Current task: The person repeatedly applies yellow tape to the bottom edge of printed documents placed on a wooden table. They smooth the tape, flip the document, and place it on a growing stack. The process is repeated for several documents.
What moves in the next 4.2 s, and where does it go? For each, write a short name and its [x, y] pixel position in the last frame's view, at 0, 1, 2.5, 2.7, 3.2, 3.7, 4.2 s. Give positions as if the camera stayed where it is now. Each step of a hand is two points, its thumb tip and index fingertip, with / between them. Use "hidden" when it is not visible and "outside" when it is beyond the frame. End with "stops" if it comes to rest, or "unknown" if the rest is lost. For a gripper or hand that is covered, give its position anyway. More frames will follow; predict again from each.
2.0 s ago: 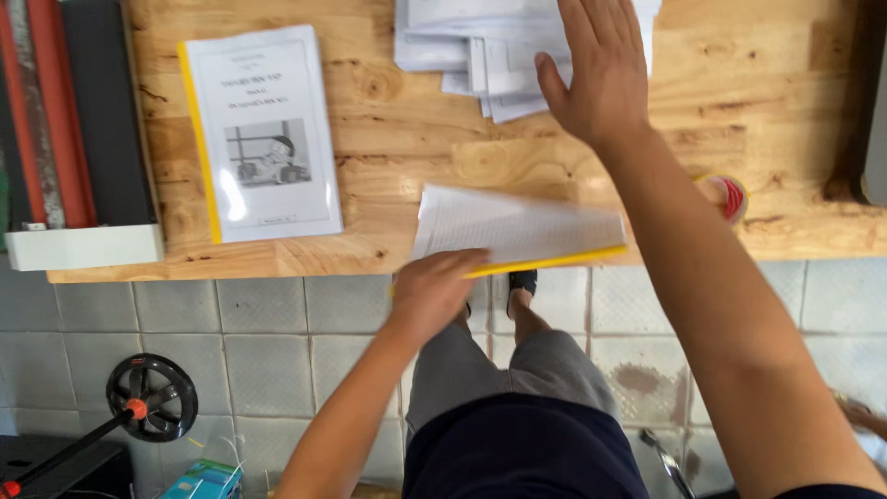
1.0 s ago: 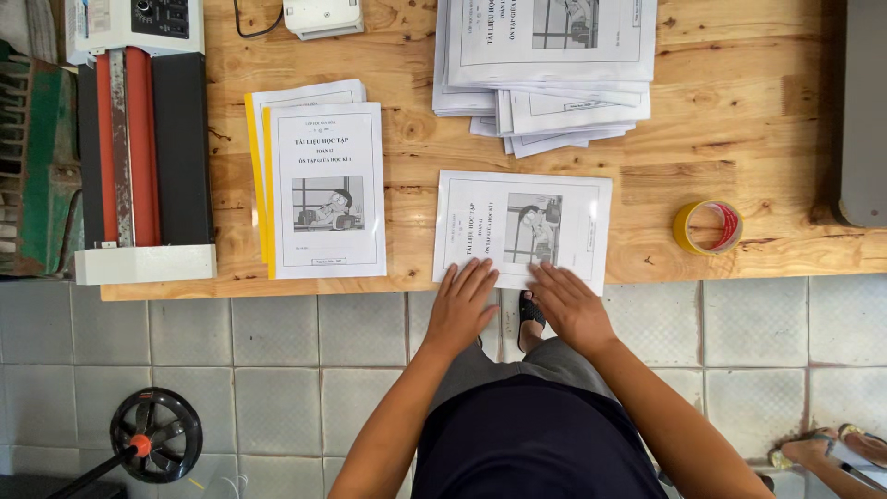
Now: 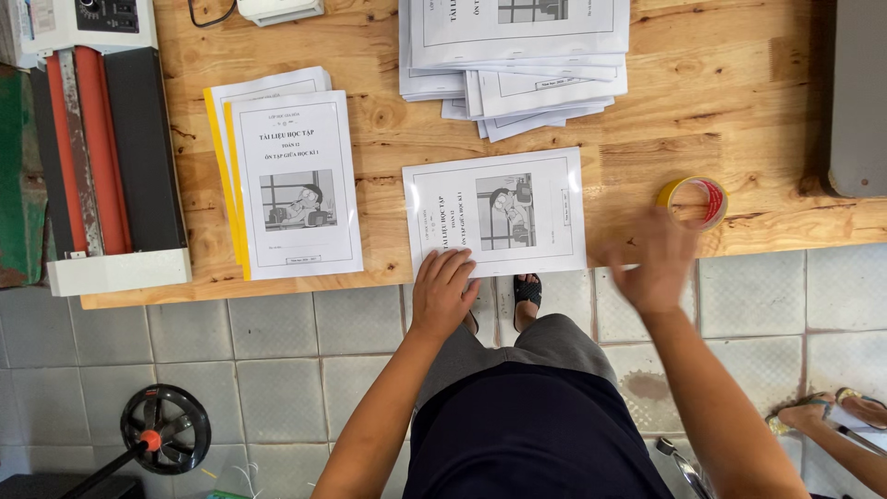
white printed booklet: [495, 215] [497, 193] stops
roll of yellow tape: [692, 202] [506, 349] [686, 271] [692, 261] [730, 254] stops
left hand: [478, 281]/[473, 264] [499, 295]/[505, 304] [363, 280]/[367, 278] [387, 274]/[389, 274] [423, 256]/[411, 244] [418, 253]/[413, 244] [417, 252]/[412, 242]
right hand: [603, 252]/[629, 224] [552, 401]/[545, 386] [653, 276]/[671, 278] [665, 264]/[679, 254] [686, 257]/[716, 250] stops

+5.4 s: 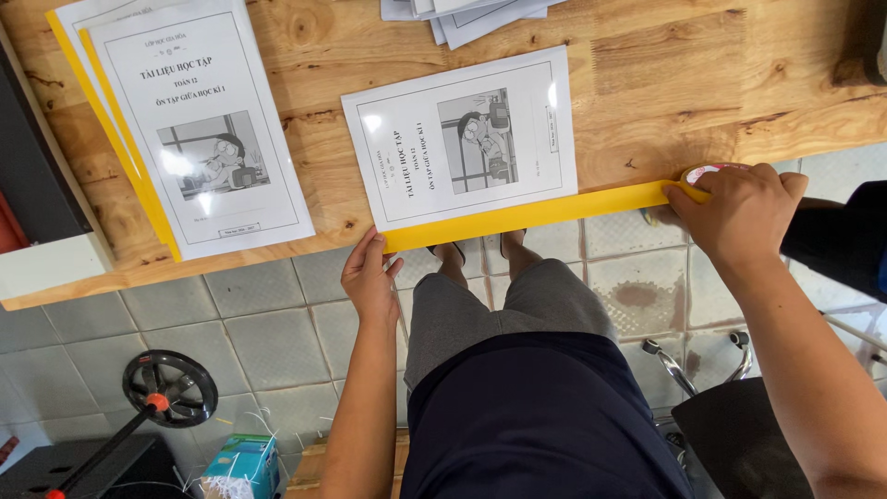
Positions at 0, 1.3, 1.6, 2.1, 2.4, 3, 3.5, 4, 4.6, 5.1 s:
white printed booklet: [463, 146] [463, 146] [468, 143] [467, 144] [466, 145] [467, 146] [467, 160] [470, 159] [404, 195] [480, 163]
roll of yellow tape: [707, 183] [697, 182] [695, 181] [697, 183] [700, 196] [677, 137] [660, 134] stops
left hand: [378, 238]/[378, 228] [486, 213]/[450, 180] [590, 195]/[523, 116] [590, 196]/[522, 116] [592, 199]/[522, 118] [559, 209]/[524, 152] [421, 284]/[389, 243] [420, 268]/[417, 234] [412, 309]/[390, 301] [462, 259]/[456, 241]
right hand: [674, 191]/[700, 195] [675, 186]/[699, 191] [678, 187]/[705, 194] [683, 186]/[710, 191] [680, 204]/[700, 205] [664, 186]/[681, 169] [555, 256]/[549, 205] [519, 259]/[496, 221] [478, 259]/[470, 244] [525, 230]/[518, 231]

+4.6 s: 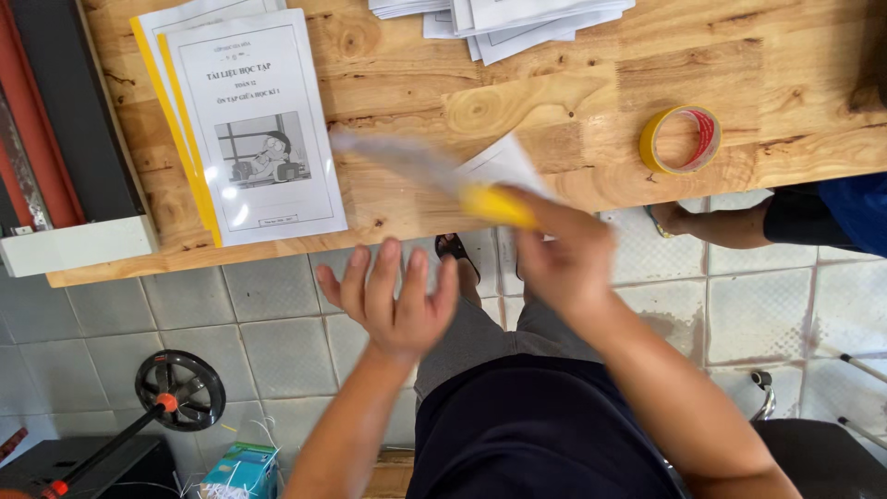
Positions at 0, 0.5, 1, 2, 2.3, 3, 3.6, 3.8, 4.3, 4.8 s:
white printed booklet: [450, 173] [517, 161] [510, 159] [508, 155] [504, 162] [505, 154] [516, 145] [513, 140] [516, 140] [508, 141]
left hand: [458, 259]/[443, 243] [497, 242]/[494, 223] [490, 228]/[488, 226] [490, 227]/[487, 227] [502, 235]/[470, 194] [364, 247]/[307, 242] [499, 223]/[489, 220] stops
right hand: [523, 224]/[516, 209] [560, 221]/[551, 224] [492, 238]/[505, 218] [513, 241]/[513, 222] [503, 230]/[511, 229] [504, 228]/[508, 224] [603, 215]/[615, 203] [606, 204]/[614, 196] [626, 197]/[619, 169] [615, 219]/[626, 180]

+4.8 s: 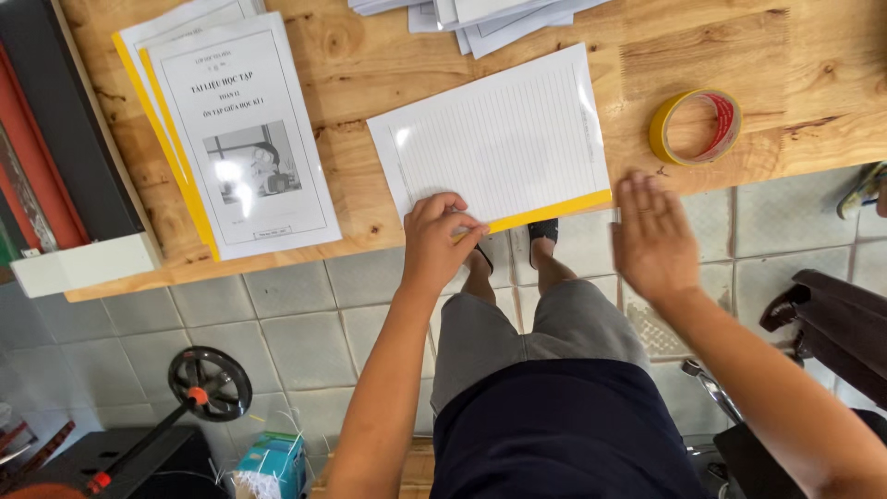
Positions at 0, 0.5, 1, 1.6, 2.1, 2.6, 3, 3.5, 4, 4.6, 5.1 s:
white printed booklet: [491, 146] [482, 173] [473, 170] [472, 165] [485, 164] [500, 217] [253, 180] [228, 174] stops
white printed booklet: hidden hidden hidden hidden hidden outside outside outside [511, 161] [502, 170] [497, 168]
roll of yellow tape: [696, 126] [696, 126] [696, 126] [696, 126] [696, 126] [696, 126] [696, 126] [696, 126] [696, 126] [696, 126] [695, 152]
left hand: [485, 233]/[475, 225] [417, 270]/[406, 260] [398, 242]/[383, 231] [382, 238]/[364, 209] [387, 238]/[369, 209] [449, 272]/[452, 258] [188, 214]/[189, 208] [307, 246]/[283, 222] [457, 288]/[437, 257] [458, 252]/[454, 231] [474, 263]/[462, 238]
right hand: [609, 224]/[619, 183] [445, 259]/[439, 241] [416, 248]/[427, 235] [402, 268]/[388, 235] [574, 270]/[588, 226] [580, 48]/outside [540, 7]/outside [550, 0]/outside [547, 223]/[529, 199] [572, 241]/[560, 223] [656, 199]/[692, 166]

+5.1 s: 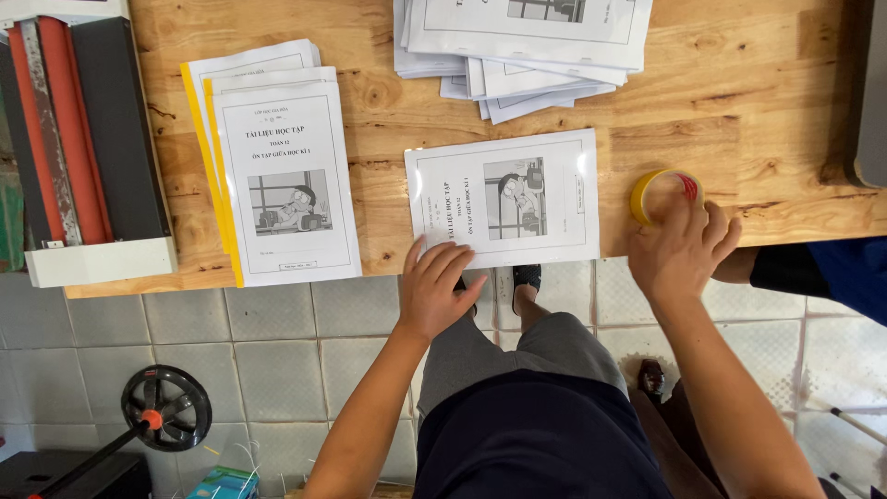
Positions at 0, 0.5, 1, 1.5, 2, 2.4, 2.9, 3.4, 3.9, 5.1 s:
roll of yellow tape: [667, 198] [527, 315] [521, 334] [533, 340] [570, 349] [614, 349] [670, 275] [701, 256] [695, 253] [682, 250]
left hand: [482, 277]/[472, 255] [494, 303]/[527, 268] [484, 303]/[488, 302] [444, 293]/[444, 295] [427, 302]/[433, 291] [390, 297]/[401, 293] [395, 286]/[400, 285] [425, 273]/[399, 255] [419, 262]/[412, 250] [417, 253]/[417, 245]
right hand: [637, 230]/[665, 204] [562, 339]/[541, 331] [543, 375]/[536, 361] [542, 377]/[537, 365] [567, 352]/[586, 361] [595, 340]/[608, 344] [649, 287]/[663, 276] [664, 260]/[692, 254] [653, 257]/[689, 260] [647, 243]/[674, 249]

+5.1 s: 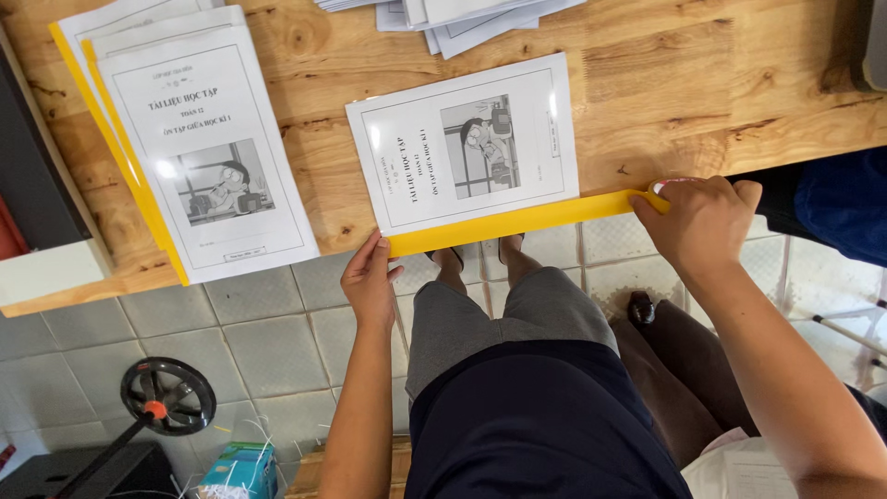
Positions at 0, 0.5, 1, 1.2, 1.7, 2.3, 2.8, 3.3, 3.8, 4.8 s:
white printed booklet: [466, 150] [466, 150] [466, 150] [468, 149] [461, 155] [467, 163] [452, 169] [454, 170] [450, 185] [480, 175]
roll of yellow tape: [674, 194] [666, 194] [647, 197] [642, 195] [641, 196] [689, 268] [632, 143] stops
left hand: [383, 240]/[382, 229] [387, 240]/[384, 231] [464, 226]/[438, 199] [563, 204]/[509, 137] [596, 199]/[518, 124] [599, 200]/[513, 127] [527, 272]/[516, 220] [418, 301]/[384, 261] [423, 276]/[426, 257] [467, 268]/[463, 255]
right hand: [635, 197]/[664, 199] [635, 195]/[661, 200] [640, 194]/[664, 208] [645, 193]/[667, 205] [658, 192]/[678, 199] [692, 249]/[694, 262] [568, 250]/[565, 199] [484, 283]/[478, 233] [591, 266]/[596, 226] [512, 247]/[501, 250]

